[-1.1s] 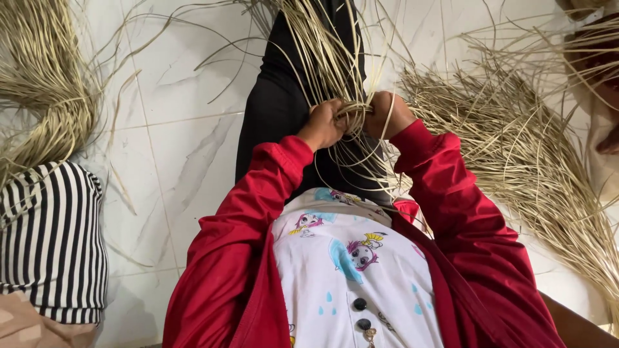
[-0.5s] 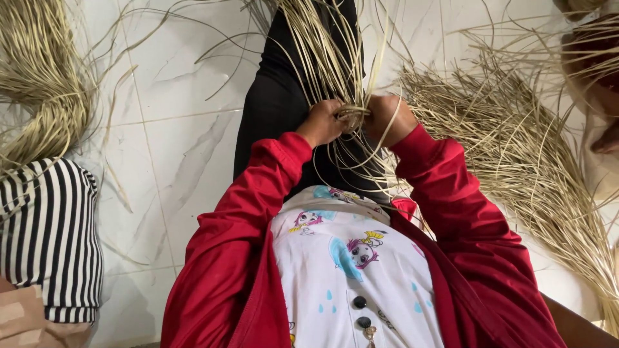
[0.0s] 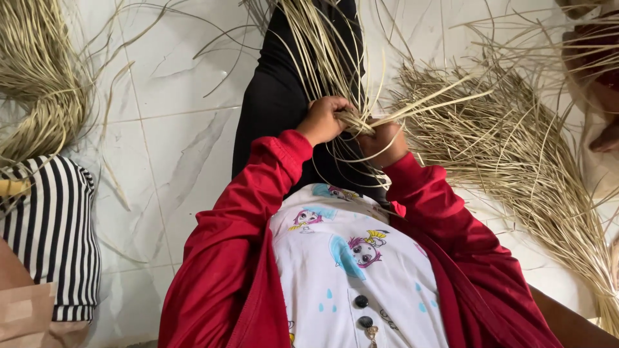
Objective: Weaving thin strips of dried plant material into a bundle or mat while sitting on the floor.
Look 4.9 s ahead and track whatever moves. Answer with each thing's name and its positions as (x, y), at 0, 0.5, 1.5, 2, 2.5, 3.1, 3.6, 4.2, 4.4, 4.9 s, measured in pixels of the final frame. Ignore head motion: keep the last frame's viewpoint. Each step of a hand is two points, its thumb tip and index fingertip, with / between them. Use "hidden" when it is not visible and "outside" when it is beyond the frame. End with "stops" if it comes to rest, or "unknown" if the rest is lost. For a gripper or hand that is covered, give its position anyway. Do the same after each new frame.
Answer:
left hand: (354, 121)/(354, 112) (344, 113)/(342, 111) (354, 121)/(354, 120) (352, 122)/(348, 124) (355, 122)/(355, 114) (358, 123)/(352, 124) (349, 123)/(351, 121) (353, 122)/(350, 116) (351, 122)/(353, 119) (354, 124)/(348, 124)
right hand: (360, 137)/(361, 132) (365, 119)/(360, 122) (370, 133)/(368, 127) (367, 134)/(374, 135) (370, 111)/(368, 121) (369, 102)/(367, 112) (363, 144)/(379, 150) (358, 133)/(369, 129) (371, 115)/(376, 119) (375, 93)/(375, 82)

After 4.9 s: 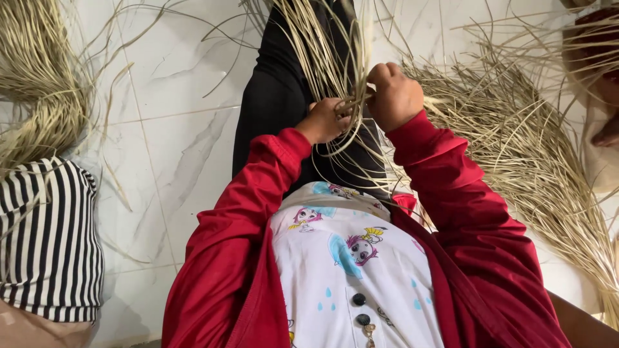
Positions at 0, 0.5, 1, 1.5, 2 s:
partly woven bundle of dried plant strips: (349, 103) (351, 109) (350, 108) (350, 110) (350, 116)
left hand: (353, 123)/(347, 123) (350, 121)/(347, 119) (352, 119)/(346, 121) (350, 117)/(351, 108) (346, 116)/(346, 113)
right hand: (374, 91)/(373, 80) (366, 121)/(378, 120) (358, 122)/(374, 122) (361, 122)/(371, 120) (366, 112)/(373, 118)

